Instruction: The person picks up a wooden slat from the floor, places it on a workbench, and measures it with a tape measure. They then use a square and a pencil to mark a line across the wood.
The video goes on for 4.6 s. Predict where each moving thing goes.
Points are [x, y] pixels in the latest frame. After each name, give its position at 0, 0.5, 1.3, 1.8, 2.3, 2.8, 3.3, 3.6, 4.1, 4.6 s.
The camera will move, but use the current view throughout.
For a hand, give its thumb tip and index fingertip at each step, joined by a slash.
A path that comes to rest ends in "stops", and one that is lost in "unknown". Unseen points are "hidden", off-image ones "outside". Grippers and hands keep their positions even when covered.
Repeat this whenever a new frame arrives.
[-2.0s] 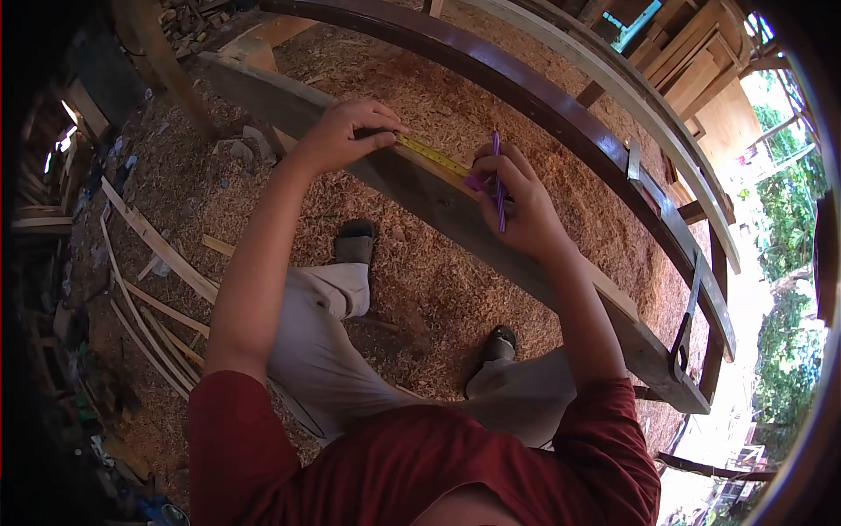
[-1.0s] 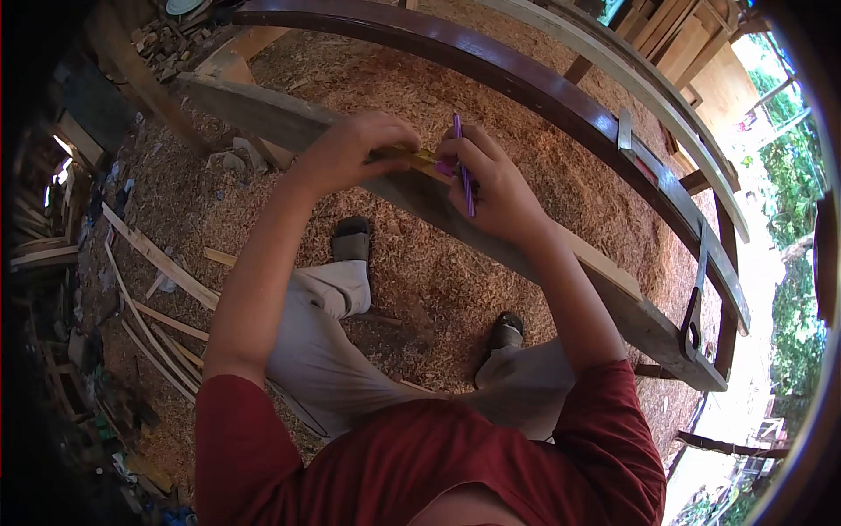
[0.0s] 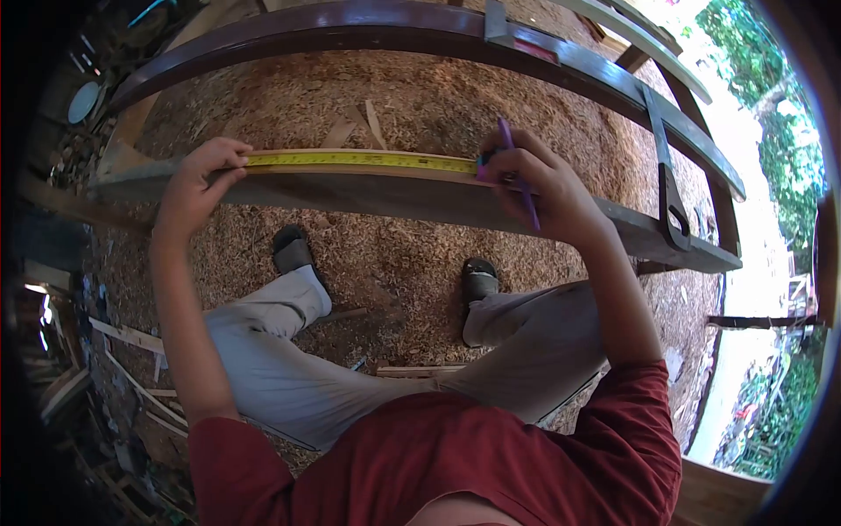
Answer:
pink and blue tape measure: [488, 166] [493, 166] [558, 182] [560, 182] [559, 180] [572, 179] [568, 178] [561, 175] stops
purple pen: [519, 174] [519, 173] [585, 184] [583, 186] [587, 187] [596, 180] [597, 179] [592, 180] [621, 191] [573, 207]
light wooden slat: [414, 172] [440, 178] [483, 181] [496, 183] [504, 184] [499, 182] [488, 183] [473, 182] [459, 178] [461, 178]
left hand: [240, 175]/[236, 166] [447, 175]/[448, 149] [460, 172]/[450, 158] [512, 187]/[523, 161] [513, 182]/[521, 164] [490, 161]/[518, 152] [484, 170]/[527, 173] [483, 166]/[527, 164] [475, 170]/[522, 165] [492, 178]/[528, 169]
right hand: [499, 188]/[491, 171] [497, 187]/[495, 171] [557, 198]/[564, 185] [556, 200]/[563, 186] [557, 204]/[566, 182] [561, 198]/[572, 155] [557, 196]/[569, 151] [553, 195]/[563, 151] [611, 179]/[607, 135] [534, 203]/[537, 192]

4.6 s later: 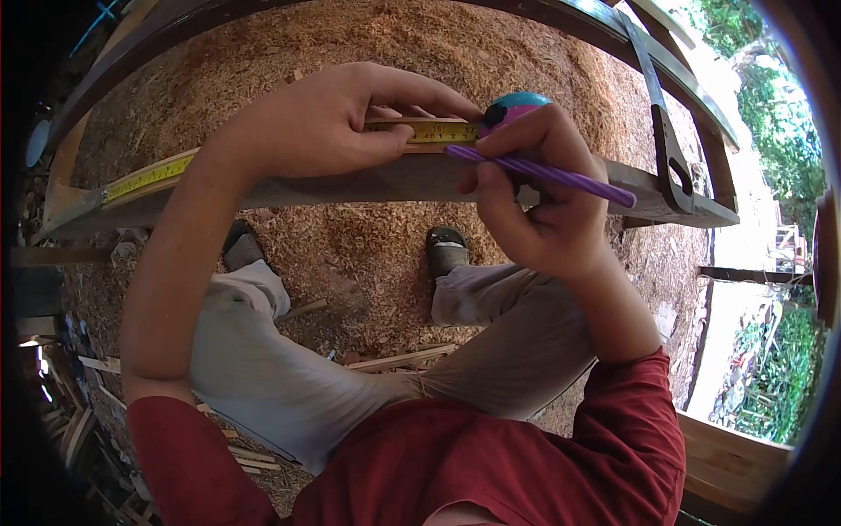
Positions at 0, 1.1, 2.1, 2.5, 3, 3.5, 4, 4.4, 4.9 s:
pink and blue tape measure: [515, 113] [526, 111] [530, 110] [521, 116] [514, 123] [392, 117] [229, 147] [161, 168] [250, 83]
purple pen: [541, 172] [515, 165] [513, 163] [533, 185] [562, 116] [436, 106] [231, 136] [161, 166] [269, 78]
light wooden slat: [361, 147] [355, 147] [358, 148] [360, 147] [349, 146] [256, 192] [256, 192] [264, 181] [244, 159]
left hand: [407, 140]/[467, 118] [409, 140]/[463, 112] [414, 144]/[463, 113] [415, 141]/[465, 113] [405, 138]/[467, 112] [228, 101]/[277, 62] [111, 212]/[109, 164] [148, 221]/[117, 162] [111, 219]/[101, 170]
right hand: [475, 171]/[479, 152] [465, 155]/[468, 147] [460, 161]/[471, 152] [479, 189]/[481, 180] [501, 148]/[513, 92] [368, 165]/[375, 96] [199, 200]/[198, 133] [139, 222]/[137, 163] [201, 131]/[236, 64]

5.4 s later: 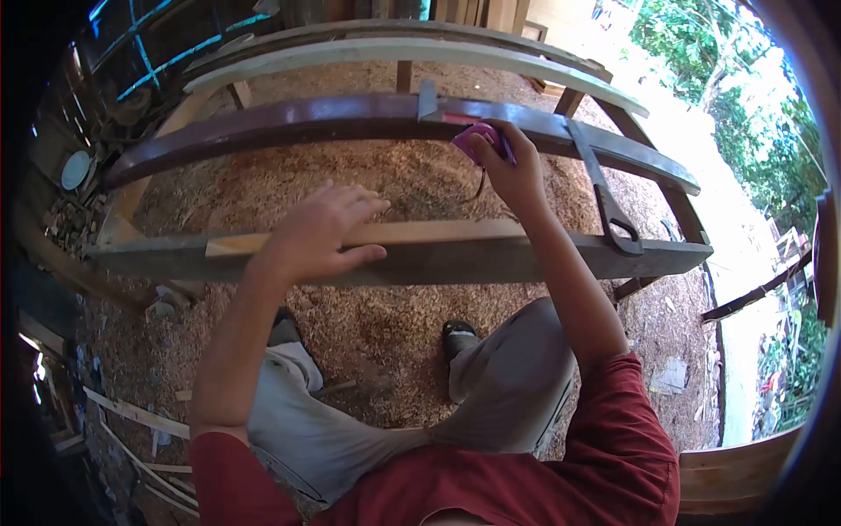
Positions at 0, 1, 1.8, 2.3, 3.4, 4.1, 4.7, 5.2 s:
pink and blue tape measure: [478, 141] [494, 112] stops
purple pen: [506, 145] hidden [479, 250] [478, 242] [476, 213] [492, 203] stops
light wooden slat: [381, 234] [381, 234] [403, 230] [416, 229] [420, 225] [419, 232] stops
steel try square with red handle: [432, 110] [433, 109] [430, 223] [431, 225] [431, 210] stops
left hand: [380, 258]/[380, 202] [432, 253]/[428, 221] [442, 279]/[435, 195] [441, 276]/[436, 207] stops
right hand: [469, 139]/[483, 124] [442, 133]/[445, 113] [462, 272]/[455, 242] [467, 268]/[456, 239] [461, 247]/[455, 211] [457, 219]/[455, 217] [453, 229]/[451, 223] [454, 230]/[450, 221]

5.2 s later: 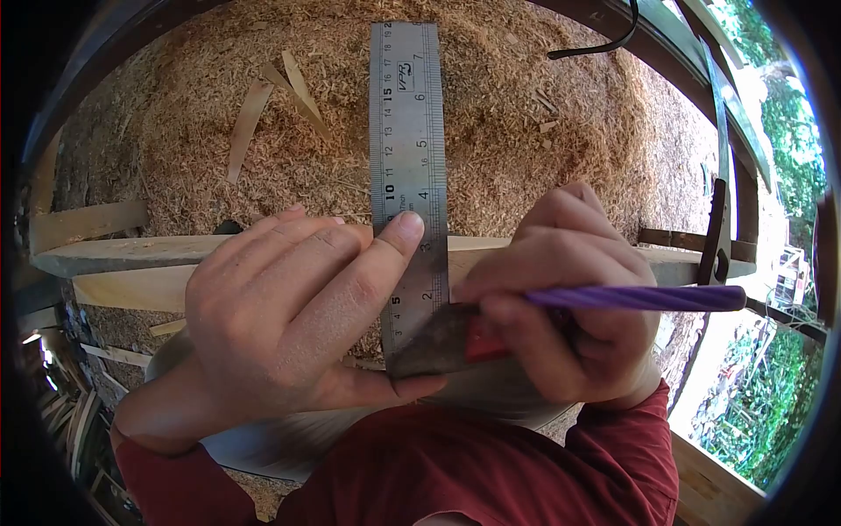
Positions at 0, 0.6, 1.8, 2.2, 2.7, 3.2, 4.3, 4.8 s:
purple pen: [607, 297] [609, 289] [568, 337] [537, 356] [662, 350] [643, 346] [517, 410] [516, 391]
light wooden slat: [374, 275] [375, 275] [369, 278] [356, 303] [365, 299] [368, 315] [313, 335] [302, 338]
steel try square with red handle: [411, 224] [411, 225] [413, 249] [427, 290] [629, 273] [609, 274] [393, 343] [386, 314]
left hand: [436, 380]/[415, 217] [436, 378]/[420, 212] [425, 374]/[417, 222] [414, 376]/[390, 252] [354, 317]/[342, 287] [365, 329]/[354, 313] [333, 323]/[373, 260] [405, 394]/[418, 276]
right hand: [476, 311]/[470, 289] [489, 287]/[467, 269] [487, 330]/[486, 274] [467, 389]/[496, 320] [554, 361]/[663, 297] [536, 365]/[637, 309] [447, 422]/[460, 405] [439, 408]/[461, 368]

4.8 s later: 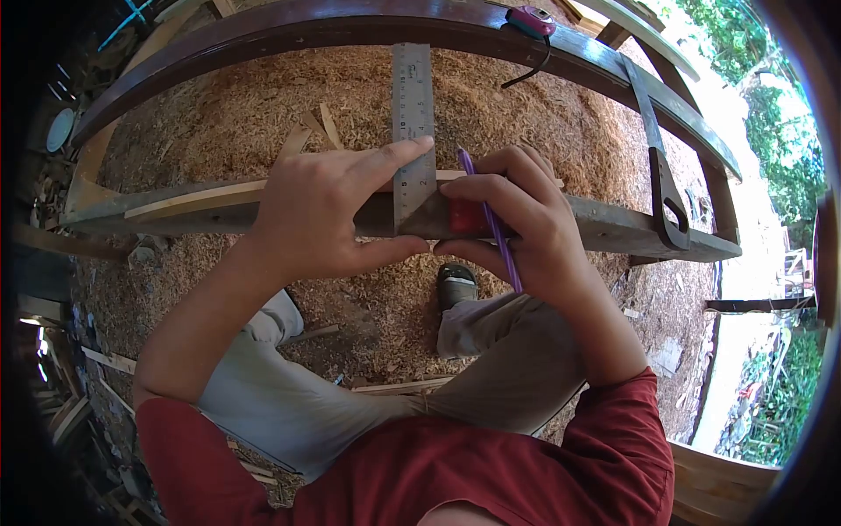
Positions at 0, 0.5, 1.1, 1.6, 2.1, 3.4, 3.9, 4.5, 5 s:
purple pen: [490, 220] [491, 204] [490, 172] [479, 174] [488, 178] [487, 178] [487, 178] [487, 179] [501, 155]
light wooden slat: [368, 181] [376, 176] [386, 166] [391, 172] [395, 171] stops
steel try square with red handle: [415, 160] [415, 153] [414, 135] [414, 141] stops
right hand: [445, 258]/[452, 186] [451, 246]/[453, 174] [450, 225]/[449, 151] [444, 221]/[443, 156] [451, 220]/[456, 166] [449, 216]/[456, 168] [448, 215]/[458, 171] [451, 216]/[457, 171] [468, 177]/[458, 152]

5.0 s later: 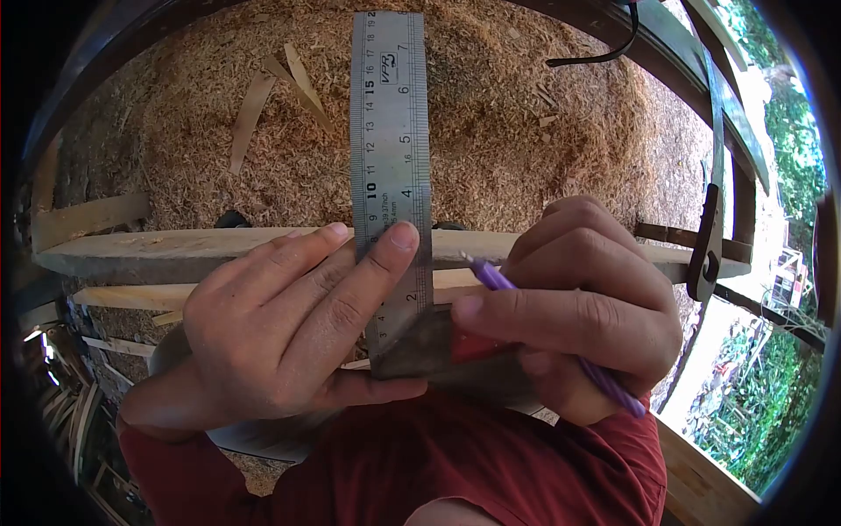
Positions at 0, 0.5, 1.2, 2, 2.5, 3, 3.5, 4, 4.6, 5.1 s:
purple pen: [552, 335] [582, 337] [572, 332] [573, 332] [572, 335] [569, 337] [574, 331] [581, 262] [563, 358] [518, 348]
light wooden slat: [368, 289] [361, 290] [362, 289] [366, 289] [370, 288] [367, 288] [362, 288] [358, 287] [358, 290] [350, 302]
steel try square with red handle: [393, 216] [392, 217] [393, 215] [393, 216] [392, 214] [392, 214] [393, 215] [394, 215] [392, 220] [400, 273]
right hand: [486, 371]/[476, 303] [485, 334]/[510, 304] [476, 312]/[507, 299] [478, 315]/[509, 303] [473, 318]/[503, 306] [471, 319]/[498, 303] [482, 341]/[499, 313] [455, 311]/[471, 283] [461, 352]/[472, 301] [447, 372]/[479, 303]

